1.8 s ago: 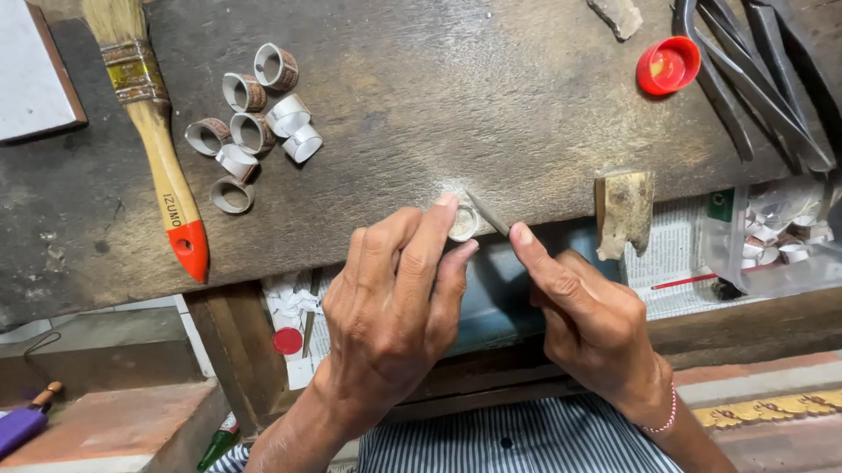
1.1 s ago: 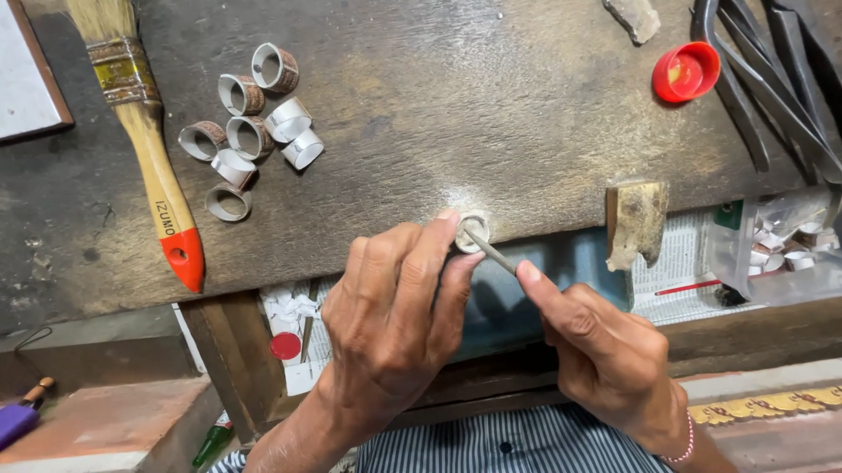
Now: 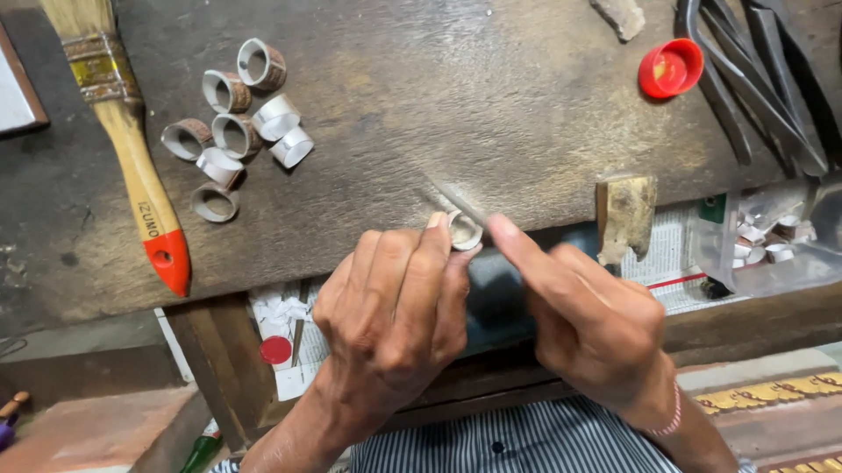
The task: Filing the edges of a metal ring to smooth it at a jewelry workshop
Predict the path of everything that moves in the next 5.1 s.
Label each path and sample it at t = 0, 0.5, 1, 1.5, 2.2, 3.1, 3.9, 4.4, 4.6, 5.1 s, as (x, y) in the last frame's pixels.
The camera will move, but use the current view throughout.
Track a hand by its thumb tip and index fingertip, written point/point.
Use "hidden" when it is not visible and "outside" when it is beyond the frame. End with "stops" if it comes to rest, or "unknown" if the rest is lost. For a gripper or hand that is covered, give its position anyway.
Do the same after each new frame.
slim steel hand file: (463, 208) (455, 213) (462, 201) (456, 201) (494, 254) (496, 245) (442, 205) (464, 178) (468, 180) (475, 216)
left hand: (459, 249)/(445, 225) (459, 252)/(445, 228) (456, 251)/(445, 231) (460, 254)/(445, 229) (463, 248)/(445, 228) (465, 250)/(450, 224) (459, 251)/(445, 230) (450, 245)/(453, 255) (465, 242)/(456, 241) (439, 254)/(444, 210)
right hand: (532, 271)/(504, 231) (525, 281)/(500, 231) (528, 278)/(504, 226) (528, 275)/(496, 227) (557, 309)/(534, 279) (562, 304)/(534, 271) (522, 263)/(487, 227) (532, 256)/(506, 209) (545, 257)/(509, 214) (546, 285)/(518, 244)

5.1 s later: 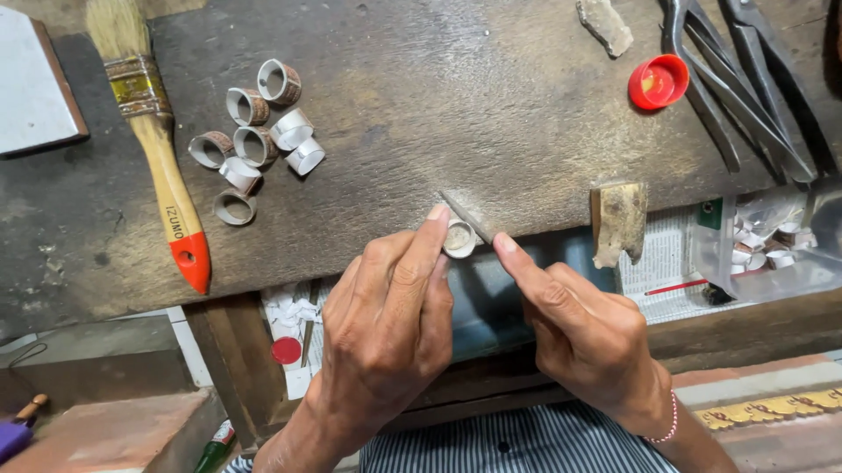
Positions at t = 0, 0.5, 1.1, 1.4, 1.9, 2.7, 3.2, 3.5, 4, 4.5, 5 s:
slim steel hand file: (471, 221) (482, 224) (462, 222) (503, 239) (511, 240) (465, 223) (459, 217) (494, 253) (492, 247) (486, 251) (479, 244)
left hand: (435, 254)/(439, 214) (468, 256)/(445, 224) (471, 245)/(441, 232) (468, 256)/(452, 225) (472, 248)/(452, 219) (472, 252)/(453, 228) (470, 250)/(451, 227) (474, 253)/(455, 227) (474, 253)/(455, 227) (474, 257)/(453, 229) (468, 253)/(452, 230)
right hand: (538, 286)/(511, 247) (544, 294)/(519, 244) (538, 271)/(503, 236) (564, 292)/(540, 257) (569, 290)/(546, 259) (534, 275)/(500, 242) (535, 267)/(497, 233) (560, 310)/(532, 273) (554, 300)/(526, 264) (545, 298)/(517, 267) (535, 293)/(513, 260)

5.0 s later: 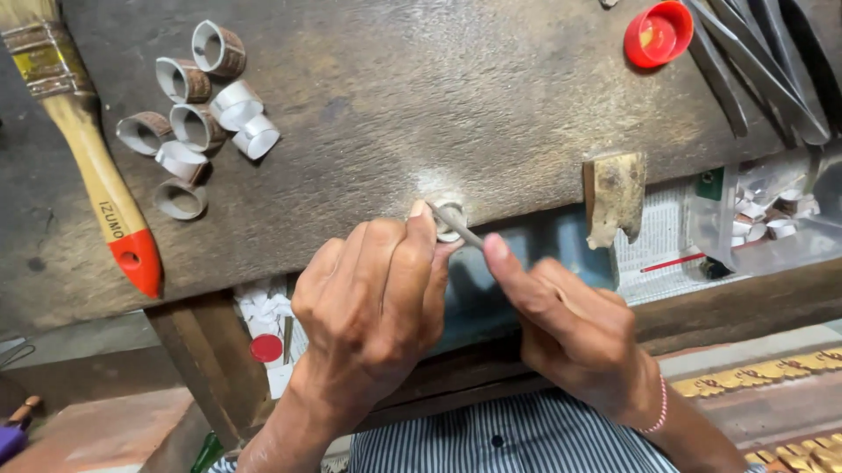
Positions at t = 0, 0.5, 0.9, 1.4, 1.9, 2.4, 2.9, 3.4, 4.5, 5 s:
slim steel hand file: (462, 230) (453, 221) (472, 236) (458, 227) (429, 192) (460, 234) (460, 231) (460, 229) (474, 198) (473, 201)
left hand: (446, 241)/(428, 217) (441, 244)/(430, 221) (448, 245)/(429, 214) (449, 243)/(425, 214) (442, 251)/(424, 223) (440, 253)/(418, 224) (438, 251)/(421, 226) (437, 245)/(419, 220) (454, 246)/(421, 217) (464, 247)/(422, 217)
right hand: (523, 280)/(497, 246) (536, 275)/(495, 237) (542, 292)/(509, 255) (527, 278)/(497, 246) (508, 256)/(474, 215) (543, 278)/(498, 253) (535, 282)/(495, 253) (536, 279)/(497, 247) (545, 260)/(518, 220) (540, 267)/(513, 227)

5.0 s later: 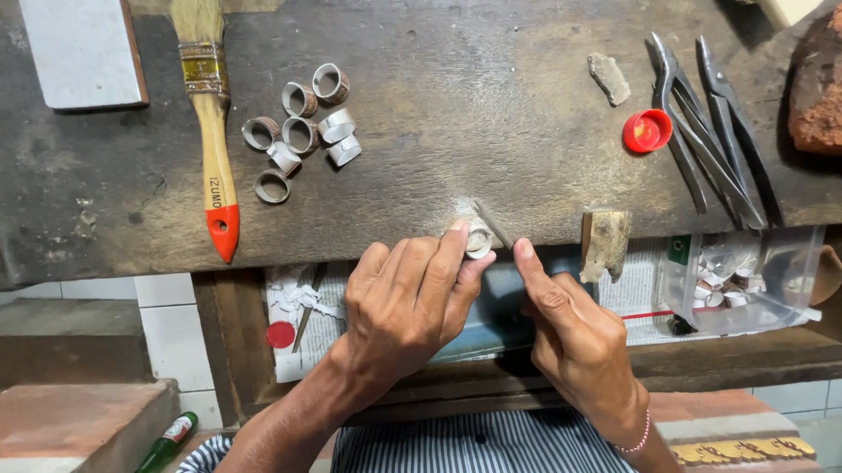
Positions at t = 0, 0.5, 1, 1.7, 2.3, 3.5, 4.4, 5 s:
wide silver ring: (476, 240) (474, 248) (471, 252) (467, 228) (483, 236) (518, 284) (513, 283) (506, 275)
slim steel hand file: (495, 227) (499, 237) (505, 238) (460, 201) (495, 203) (525, 290) (539, 261) (539, 257)
left hand: (491, 257)/(463, 229) (490, 263)/(458, 240) (484, 266)/(453, 238) (454, 228)/(456, 239) (505, 252)/(464, 222) (513, 310)/(521, 259) (501, 302)/(510, 257) (489, 287)/(504, 241)
right hand: (541, 290)/(525, 252) (542, 300)/(528, 263) (559, 304)/(534, 270) (520, 264)/(492, 223) (537, 270)/(531, 223) (522, 293)/(531, 294) (538, 286)/(540, 270) (544, 285)/(539, 269)

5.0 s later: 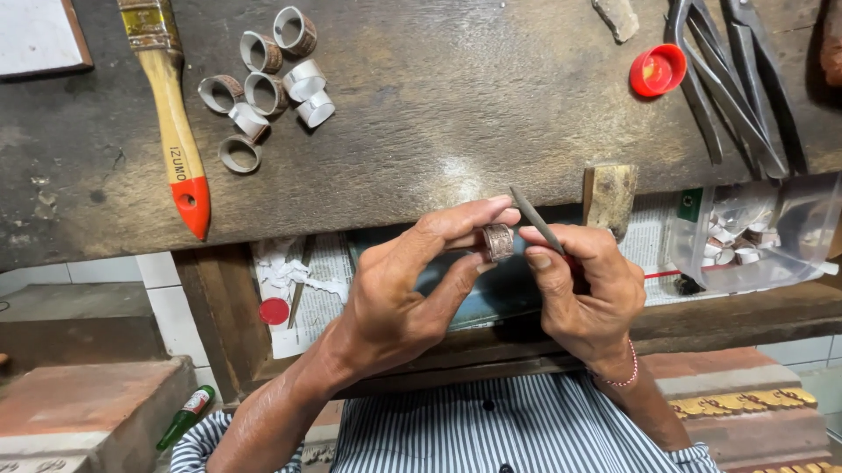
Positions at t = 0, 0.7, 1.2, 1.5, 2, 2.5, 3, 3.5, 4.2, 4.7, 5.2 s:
wide silver ring: (499, 242) (501, 240) (501, 241) (500, 242) (498, 240) (499, 240) (487, 229) (469, 200) (475, 200) stops
slim steel hand file: (537, 221) (535, 227) (529, 230) (526, 229) (523, 230) (520, 232) (533, 221) (494, 177) (481, 191) (482, 198) (466, 174)
left hand: (481, 255)/(495, 204) (483, 254)/(497, 204) (490, 260)/(492, 208) (488, 262)/(489, 210) (485, 258)/(493, 210) (484, 256)/(495, 218) (491, 246)/(479, 212) (493, 218)/(453, 180) (486, 216)/(460, 182) (483, 207)/(461, 190) (477, 208)/(461, 190)
right hand: (541, 250)/(537, 233) (538, 251)/(537, 235) (535, 252)/(534, 236) (534, 254)/(530, 236) (532, 254)/(535, 237) (532, 256)/(535, 239) (543, 255)/(548, 226) (534, 249)/(527, 205) (534, 257)/(515, 216) (538, 259)/(519, 222) (530, 238)/(505, 198)

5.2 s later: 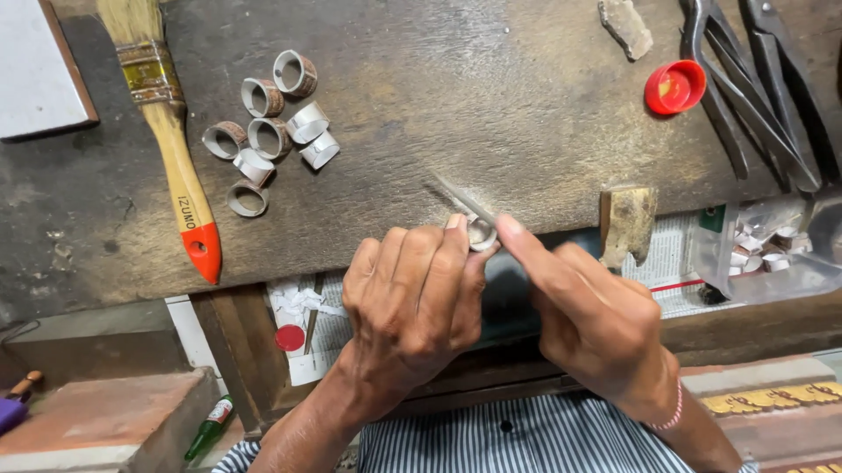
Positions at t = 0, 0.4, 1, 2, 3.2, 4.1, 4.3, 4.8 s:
slim steel hand file: (470, 205) (441, 196) (479, 212) (464, 201) (472, 221) (439, 198) (475, 225) (441, 198)
right hand: (539, 270)/(511, 229) (535, 258)/(486, 221) (554, 283)/(518, 240) (544, 266)/(509, 228) (544, 278)/(516, 247) (540, 260)/(480, 222) (560, 284)/(517, 254) (544, 257)/(490, 221)

